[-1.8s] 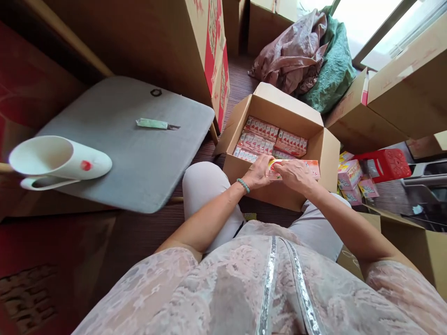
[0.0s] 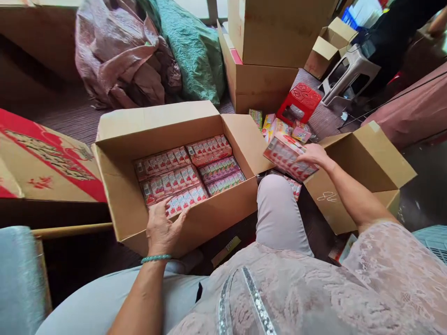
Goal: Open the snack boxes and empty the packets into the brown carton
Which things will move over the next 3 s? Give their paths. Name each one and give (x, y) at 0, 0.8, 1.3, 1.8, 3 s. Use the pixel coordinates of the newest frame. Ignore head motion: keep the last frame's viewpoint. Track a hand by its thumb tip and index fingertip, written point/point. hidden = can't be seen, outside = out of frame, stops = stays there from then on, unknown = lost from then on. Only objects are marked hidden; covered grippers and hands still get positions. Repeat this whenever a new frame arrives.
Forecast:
pink grapefruit snack box: (290, 156) (291, 167) stops
pink grapefruit snack box: (209, 150) (209, 150) (207, 149) (208, 148) (208, 181)
small knife with pale green handle: hidden (284, 138) (247, 134) (252, 140) (233, 165)
left hand: (185, 208)/(174, 197) (204, 180)/(200, 178) (195, 152)/(200, 155) (184, 157)/(195, 156) (193, 205)/(177, 195)
right hand: (292, 161)/(301, 156) (266, 135)/(272, 140) (233, 132)/(243, 141) (239, 137)/(245, 147) (226, 171)/(226, 165)

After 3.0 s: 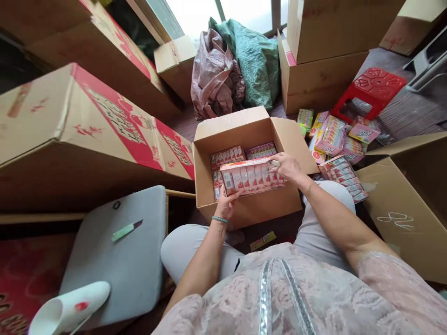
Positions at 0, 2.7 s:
pink grapefruit snack box: (252, 176) (283, 146)
left hand: (240, 194)/(231, 183) (248, 199)/(241, 185)
right hand: (268, 169)/(269, 163) (288, 153)/(293, 137)

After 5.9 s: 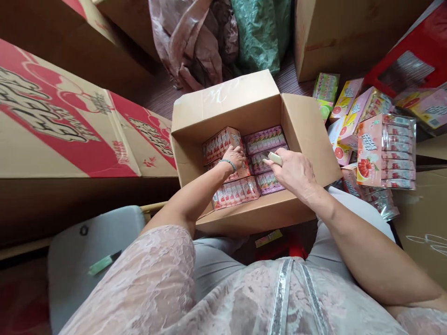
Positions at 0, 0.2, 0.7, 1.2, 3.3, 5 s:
pink grapefruit snack box: (230, 167) (228, 171) (211, 178) (212, 186) (245, 209) (225, 247)
small knife with pale green handle: (275, 158) (278, 157) (277, 158) (266, 167) (239, 209) (236, 223)
left hand: (248, 157)/(248, 157) (226, 164)/(238, 159) (212, 168)/(196, 161) (213, 184)/(200, 178) (238, 217)/(219, 196) (232, 255)/(202, 221)
right hand: (267, 160)/(274, 162) (270, 161)/(277, 162) (271, 162)/(278, 162) (255, 173)/(266, 169) (250, 208)/(247, 204) (248, 221)/(246, 218)

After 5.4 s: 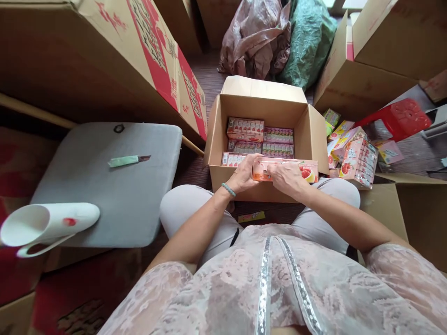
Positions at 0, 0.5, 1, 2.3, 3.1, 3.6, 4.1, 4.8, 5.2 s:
pink grapefruit snack box: (286, 170) (289, 167) (287, 164) (337, 121) (334, 130) stops
pink grapefruit snack box: (233, 160) (233, 160) (233, 160) (233, 160) (233, 160) (233, 169) (239, 168) (221, 166) (220, 165)
small knife with pale green handle: (283, 162) (311, 163) (338, 164) (328, 127) (325, 128) (323, 130) (314, 133) stops
left hand: (265, 179)/(263, 156) (260, 175)/(268, 158) (262, 171)/(266, 153) (259, 158)/(257, 151) (260, 157)/(250, 157) (260, 171)/(260, 164) (257, 164)/(258, 160) (241, 156)/(230, 146) unknown
right hand: (277, 172)/(274, 174) (296, 172)/(294, 174) (333, 165)/(336, 163) (323, 125)/(329, 129) unknown

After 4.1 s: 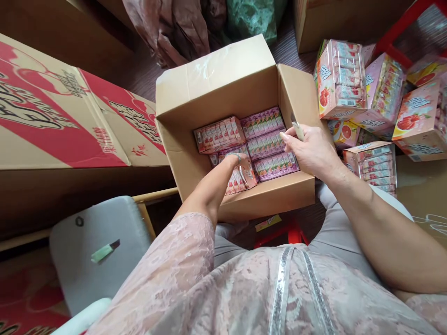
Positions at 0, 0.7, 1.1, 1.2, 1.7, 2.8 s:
pink grapefruit snack box: (236, 177) (216, 187) (213, 188) (212, 188) (234, 172) (287, 165)
small knife with pale green handle: (298, 129) (293, 133) (292, 135) (287, 134) (285, 141) hidden
left hand: (249, 172)/(251, 162) (225, 175)/(207, 168) unknown
right hand: (279, 133)/(284, 145) (272, 136)/(282, 147) (273, 139)/(284, 147) (269, 137)/(281, 145) (274, 139)/(278, 154) (245, 229)/(246, 214)

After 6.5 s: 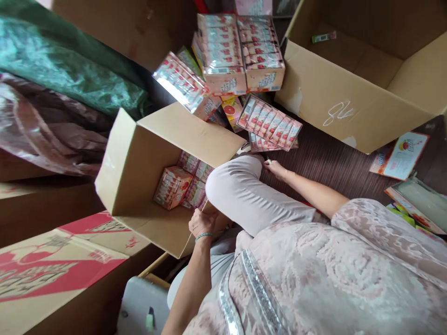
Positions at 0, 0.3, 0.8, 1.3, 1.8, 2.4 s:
pink grapefruit snack box: (172, 187) (172, 187) (172, 187) (172, 183) (191, 191) (154, 220)
small knife with pale green handle: (266, 161) (219, 92) (123, 169) (133, 168) (118, 180) (132, 212)
left hand: (214, 212)/(203, 212) (215, 207)/(209, 207) (202, 197)/(204, 200) (180, 183)/(162, 178) (194, 206)/(177, 196) (166, 229)/(140, 229)
right hand: (262, 164)/(265, 166) (179, 86)/(198, 106) (108, 181)/(126, 181) (112, 172)/(137, 165) (108, 195)/(134, 185) (125, 214)/(143, 213)

